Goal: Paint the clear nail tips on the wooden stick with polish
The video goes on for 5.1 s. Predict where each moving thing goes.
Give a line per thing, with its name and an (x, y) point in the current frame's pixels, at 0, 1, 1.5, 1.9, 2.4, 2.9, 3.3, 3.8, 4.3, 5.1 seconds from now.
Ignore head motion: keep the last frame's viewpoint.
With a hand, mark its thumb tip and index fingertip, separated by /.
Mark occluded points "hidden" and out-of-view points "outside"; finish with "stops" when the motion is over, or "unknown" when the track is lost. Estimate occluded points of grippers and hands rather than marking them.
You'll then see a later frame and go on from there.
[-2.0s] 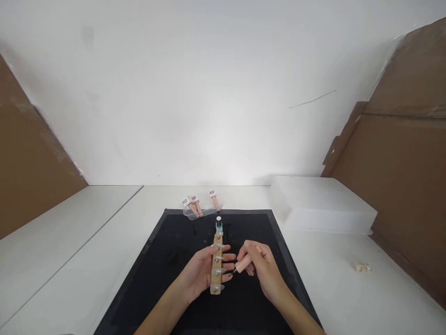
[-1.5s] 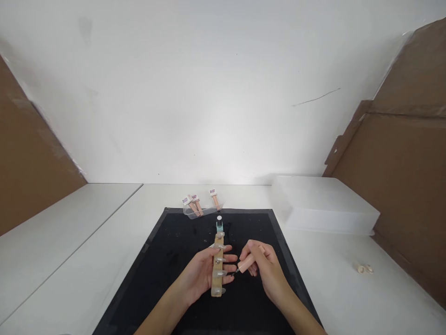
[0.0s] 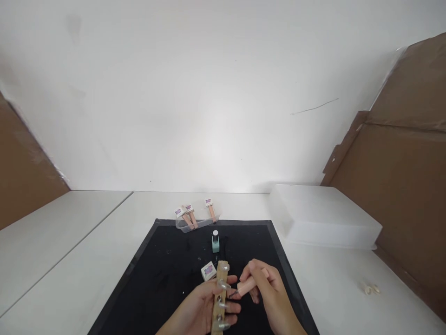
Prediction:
left hand: (225, 286)/(236, 279) (227, 284)/(236, 276) (232, 286)/(240, 280) (231, 289)/(239, 282) (228, 292)/(237, 281) (228, 287)/(237, 280) (225, 287)/(235, 279) (225, 287)/(234, 278) (227, 284)/(234, 283) (232, 289)/(238, 294)
right hand: (247, 259)/(242, 285) (245, 262)/(236, 281) (237, 267)/(233, 290) (241, 267)/(233, 288) (241, 265)/(238, 291) (245, 266)/(240, 291) (239, 270)/(235, 291) (243, 263)/(240, 288) stops

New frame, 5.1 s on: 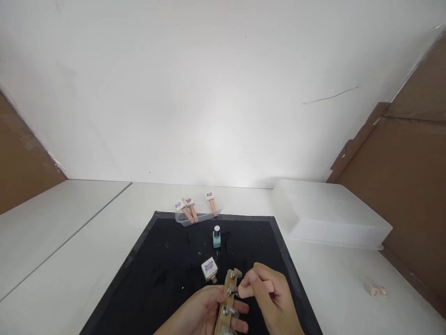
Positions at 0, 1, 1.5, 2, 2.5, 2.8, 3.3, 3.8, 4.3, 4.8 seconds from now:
left hand: (235, 294)/(242, 298) (235, 294)/(245, 298) (232, 292)/(243, 290) (230, 299)/(241, 289) (231, 304)/(245, 294) (228, 305)/(243, 294) (227, 300)/(241, 292) (226, 299)/(239, 289) (228, 301)/(241, 297) (227, 299)/(239, 293)
right hand: (248, 269)/(244, 296) (245, 274)/(252, 303) (246, 275)/(254, 305) (248, 275)/(256, 305) (245, 272)/(240, 294) (243, 273)/(239, 297) (242, 272)/(241, 301) (245, 270)/(248, 309) (242, 280)/(236, 302) (241, 278)/(250, 308)

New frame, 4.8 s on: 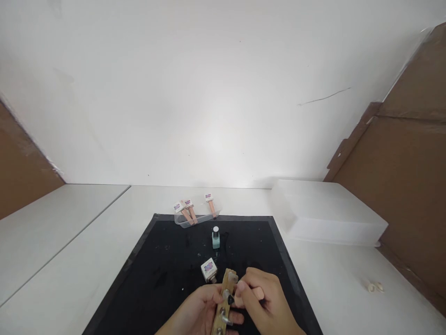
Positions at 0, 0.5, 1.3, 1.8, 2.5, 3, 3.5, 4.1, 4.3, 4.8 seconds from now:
nail polish brush with pink handle: (247, 297) (251, 299) (246, 295) (249, 298) (255, 298) (258, 299) (259, 298) (257, 300) stops
left hand: (227, 301)/(239, 294) (226, 304)/(240, 289) (227, 304)/(239, 295) (228, 305)/(239, 296) (228, 287)/(240, 290) (228, 279)/(237, 286) (228, 279)/(237, 284) (230, 283)/(237, 283) (228, 284)/(236, 285) (230, 295)/(237, 285)
right hand: (240, 280)/(250, 309) (242, 281)/(253, 312) (240, 279)/(244, 307) (239, 282)/(247, 314) (245, 280)/(262, 310) (249, 278)/(254, 312) (250, 278)/(256, 311) (249, 280)/(254, 314) stops

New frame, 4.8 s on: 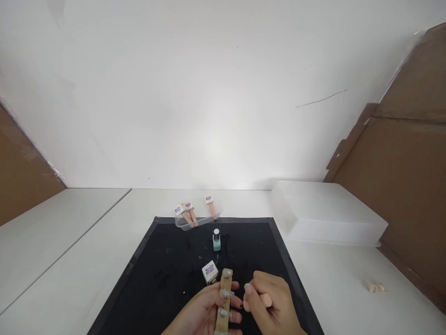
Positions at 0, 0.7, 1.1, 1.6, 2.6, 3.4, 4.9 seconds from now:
nail polish brush with pink handle: (256, 302) (257, 301) (254, 298) (247, 302) (248, 303) (254, 297) (249, 294)
left hand: (231, 297)/(238, 287) (232, 289)/(235, 287) (232, 288)/(237, 286) (236, 294)/(239, 282) (232, 296)/(239, 283) (229, 302)/(239, 287) (230, 308)/(240, 295)
right hand: (249, 282)/(254, 316) (249, 281)/(254, 315) (248, 282)/(248, 310) (240, 290)/(234, 308) (242, 289)/(243, 315) (248, 280)/(247, 309) (243, 274)/(240, 303)

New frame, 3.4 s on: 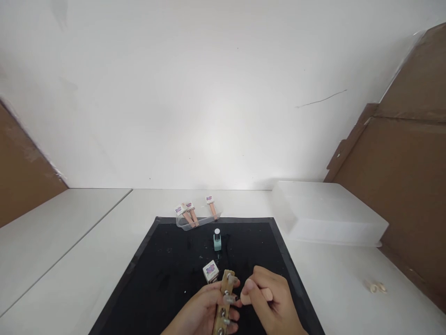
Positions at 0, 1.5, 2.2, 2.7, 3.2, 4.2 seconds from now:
nail polish brush with pink handle: (254, 296) (250, 292) (253, 293) (252, 297) (246, 300) (248, 303)
left hand: (230, 300)/(239, 286) (230, 306)/(241, 294) (230, 308)/(242, 289) (231, 294)/(239, 288) (231, 282)/(240, 294) (232, 286)/(240, 285)
right hand: (248, 279)/(248, 308) (243, 273)/(241, 301) (243, 270)/(247, 306) (246, 281)/(244, 307) (240, 289)/(237, 309) (239, 290)/(244, 315)

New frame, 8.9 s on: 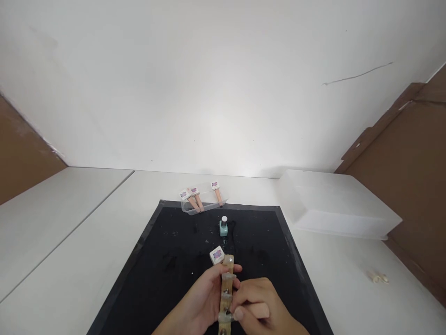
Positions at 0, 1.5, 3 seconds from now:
right hand: (236, 307)/(235, 326) (245, 311)/(248, 325) (241, 318)/(245, 327)

